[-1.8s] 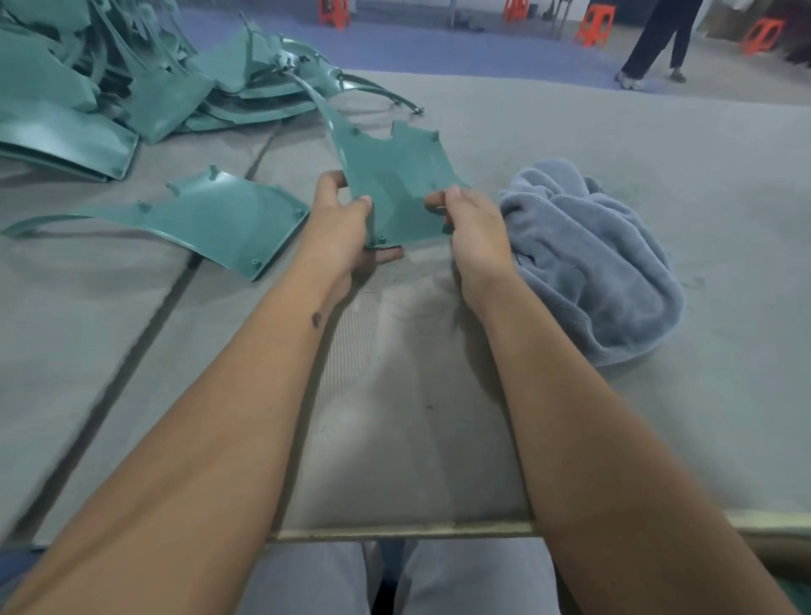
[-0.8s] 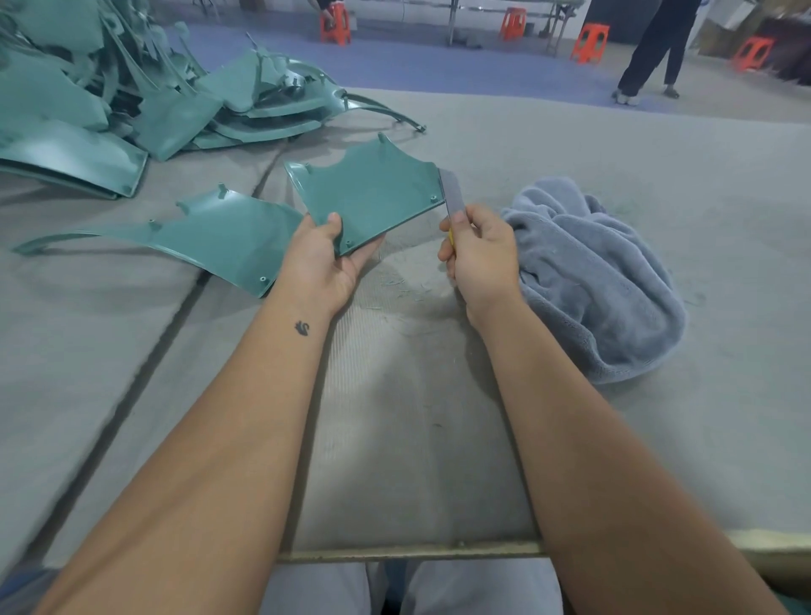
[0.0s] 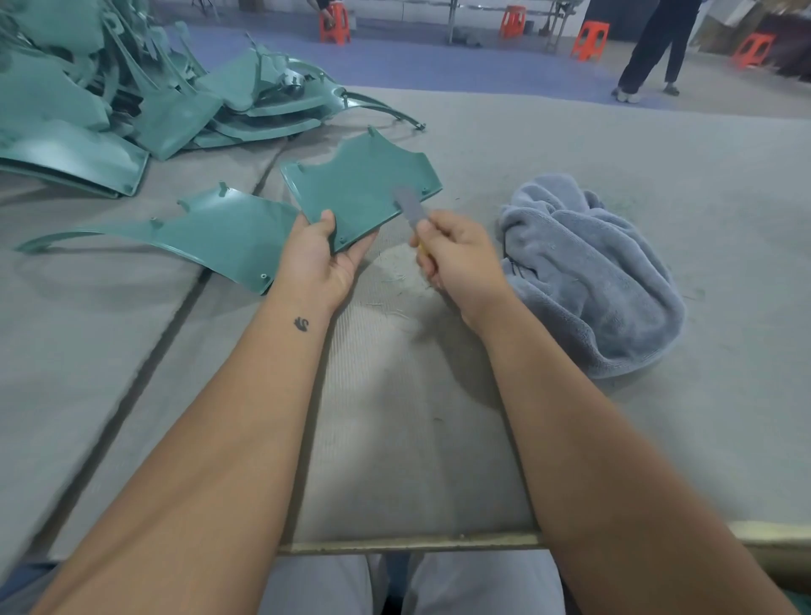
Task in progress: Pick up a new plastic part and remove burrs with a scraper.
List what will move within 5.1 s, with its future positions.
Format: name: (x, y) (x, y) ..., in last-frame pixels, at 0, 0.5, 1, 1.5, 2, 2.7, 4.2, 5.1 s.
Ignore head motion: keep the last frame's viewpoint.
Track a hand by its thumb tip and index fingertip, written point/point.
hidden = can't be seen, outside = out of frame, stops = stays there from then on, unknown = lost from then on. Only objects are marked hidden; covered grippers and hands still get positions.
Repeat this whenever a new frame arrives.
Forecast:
teal curved plastic part: (361, 185) (372, 176) (378, 165) (378, 162) (374, 170) (386, 182) (370, 181) (367, 185)
yellow-handled scraper knife: (414, 219) (398, 224) (382, 247) (389, 243) (390, 235) (486, 193) (429, 195) (412, 203)
left hand: (334, 214)/(336, 193) (352, 211)/(353, 192) (356, 211)/(364, 192) (361, 218)/(358, 205) (355, 219)/(359, 203) (361, 226)/(367, 208) (339, 219)/(349, 205) (331, 221)/(341, 207)
right hand: (420, 226)/(414, 246) (407, 220)/(404, 246) (395, 245)/(396, 261) (399, 238)/(399, 251) (405, 231)/(402, 246) (482, 199)/(478, 205) (442, 191)/(441, 253) (417, 206)/(438, 260)

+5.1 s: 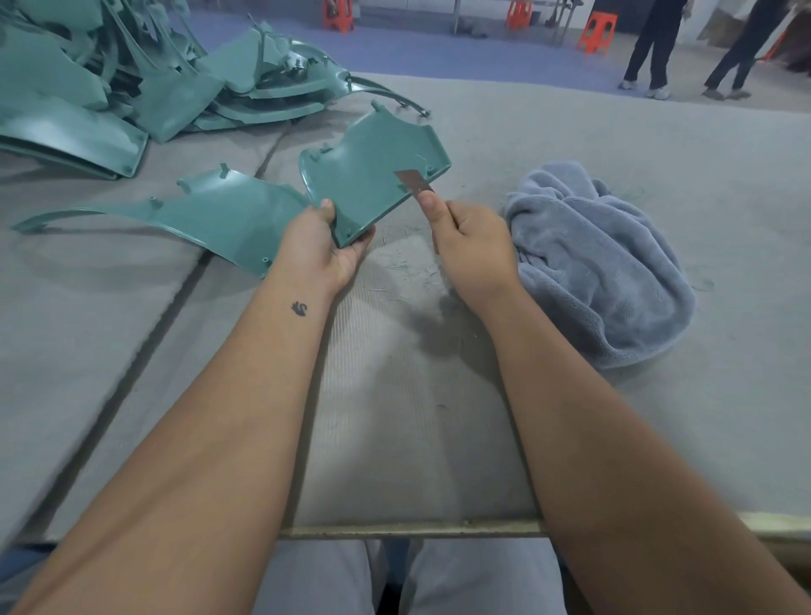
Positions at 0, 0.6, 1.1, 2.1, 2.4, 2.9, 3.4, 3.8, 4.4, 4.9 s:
teal curved plastic part: (371, 169) (370, 166) (381, 170) (391, 188) (360, 172) (345, 76) (414, 171) (407, 165) (400, 163) (435, 144)
yellow-handled scraper knife: (418, 186) (402, 203) (492, 158) (443, 203) (430, 181) (455, 53) (473, 199) (449, 188) (579, 160) (410, 202)
blue-gray towel: (601, 262) (601, 262) (601, 262) (601, 262) (601, 262) (601, 262) (601, 262) (601, 262) (662, 271) (643, 275)
left hand: (334, 205)/(345, 191) (333, 207)/(343, 189) (352, 179)/(350, 155) (335, 180)/(354, 162) (329, 160)/(279, 101) (319, 169)/(275, 145) (328, 193)/(342, 184) (416, 232)/(411, 209) (377, 196)/(379, 210) (360, 207)/(391, 198)
right hand: (423, 190)/(444, 246) (406, 197)/(436, 254) (471, 175)/(464, 198) (443, 212)/(441, 241) (442, 188)/(433, 197) (442, 75)/(422, 108) (454, 192)/(439, 193) (437, 186)/(411, 187) (557, 180)/(531, 189) (409, 199)/(406, 216)

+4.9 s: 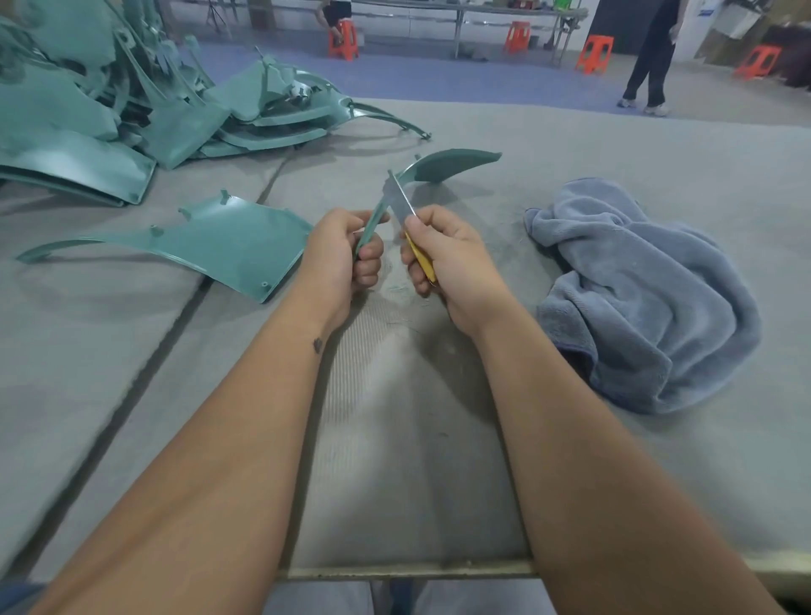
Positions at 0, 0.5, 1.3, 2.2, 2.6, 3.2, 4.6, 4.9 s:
teal curved plastic part: (433, 167) (440, 176) (446, 176) (446, 185) (448, 170) (450, 190) (469, 186) (471, 188)
yellow-handled scraper knife: (409, 224) (392, 236) (390, 230) (430, 210) (416, 224) (412, 209) (415, 210) (440, 201)
left hand: (359, 230)/(390, 221) (380, 227)/(408, 231) (403, 231)/(408, 224) (393, 223)/(401, 223) (358, 200)/(390, 219) (404, 232)/(407, 228) (371, 228)/(394, 246) (371, 230)/(395, 247)
right hand: (408, 221)/(405, 239) (400, 227)/(399, 260) (401, 229)/(406, 260) (439, 210)/(431, 236) (417, 212)/(415, 242) (420, 208)/(423, 238) (427, 204)/(422, 237) (446, 203)/(437, 229)

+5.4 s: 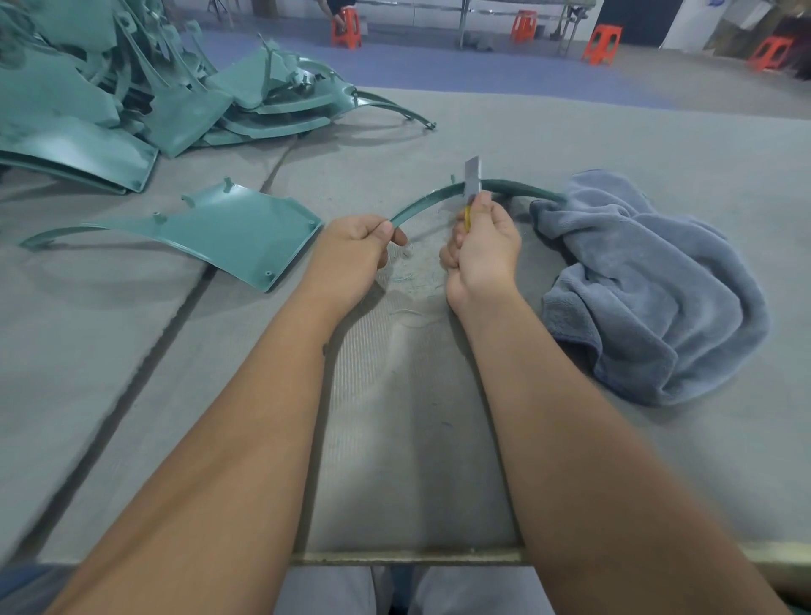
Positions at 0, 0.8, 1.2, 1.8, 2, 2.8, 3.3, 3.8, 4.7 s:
teal curved plastic part: (489, 188) (495, 175) (488, 162) (487, 165) (485, 170) (478, 179) (463, 168) (455, 173) (463, 179)
yellow-handled scraper knife: (471, 191) (409, 213) (392, 216) (392, 212) (394, 211) (400, 201) (447, 204) (414, 216) (393, 208)
left hand: (383, 221)/(405, 242) (398, 246)/(405, 237) (407, 235)/(413, 233) (407, 224)/(420, 231) (405, 224)/(415, 236) (415, 211)/(404, 241) (379, 218)/(397, 229) (373, 215)/(398, 220) (418, 207)/(414, 233)
right hand: (483, 199)/(466, 212) (412, 207)/(411, 234) (402, 219)/(411, 245) (409, 216)/(413, 240) (409, 214)/(418, 245) (415, 207)/(416, 236) (447, 196)/(441, 218) (411, 208)/(403, 227) (412, 219)/(418, 245)

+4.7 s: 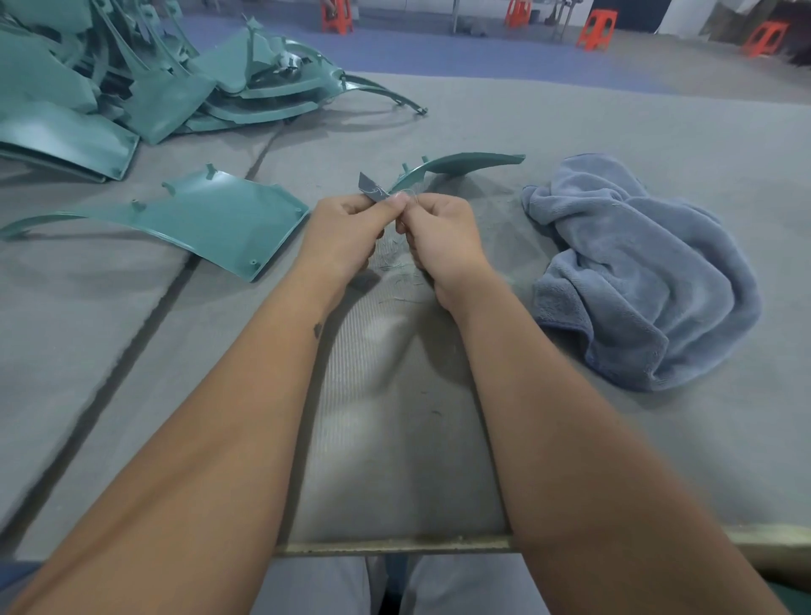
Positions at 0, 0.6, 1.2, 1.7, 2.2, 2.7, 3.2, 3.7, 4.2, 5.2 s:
teal curved plastic part: (451, 164) (451, 163) (423, 163) (430, 176) (427, 166) (438, 159) (452, 169) (408, 175) (409, 176) (415, 177)
yellow-handled scraper knife: (380, 194) (386, 192) (439, 178) (407, 198) (393, 194) (410, 185) (443, 184) (465, 182) (491, 168) (460, 193)
left hand: (405, 193)/(402, 220) (396, 202)/(398, 227) (380, 183)/(400, 193) (392, 199)/(390, 205) (405, 204)/(404, 224) (409, 186)/(412, 204) (425, 179)/(385, 237) (378, 173)/(334, 232) (366, 176)/(343, 230) (381, 186)/(371, 202)
right hand: (401, 205)/(406, 232) (403, 192)/(404, 227) (450, 178)/(439, 206) (413, 197)/(410, 206) (408, 207)/(402, 227) (421, 192)/(410, 209) (453, 189)/(440, 202) (477, 191)/(467, 211) (502, 174)/(467, 191) (461, 202)/(456, 228)

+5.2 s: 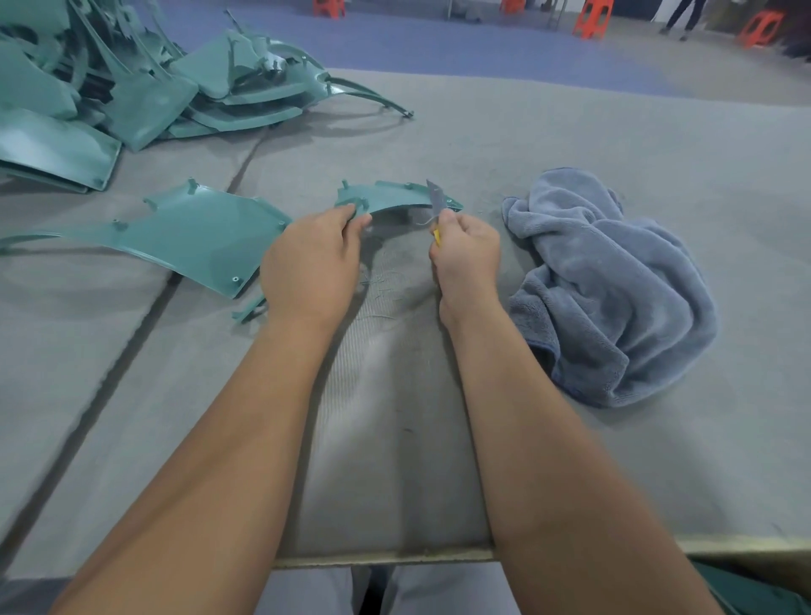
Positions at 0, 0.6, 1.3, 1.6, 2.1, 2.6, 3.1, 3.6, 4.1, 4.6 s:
yellow-handled scraper knife: (437, 211) (415, 219) (416, 216) (393, 233) (429, 207) (415, 213) (478, 195) (469, 209) (437, 216) (462, 212)
left hand: (359, 206)/(351, 219) (352, 202)/(351, 219) (363, 209)/(355, 220) (365, 212)/(357, 222) (360, 212)/(344, 234) (341, 206)/(337, 228) (340, 205)/(348, 183) (341, 206)/(346, 194) (354, 214)/(359, 197) (343, 212)/(351, 197)
right hand: (439, 218)/(433, 245) (426, 222)/(428, 247) (423, 220)/(428, 248) (408, 228)/(414, 253) (439, 197)/(413, 221) (424, 216)/(428, 239) (493, 196)/(458, 213) (478, 213)/(459, 236) (444, 223)/(446, 239) (467, 219)/(461, 239)

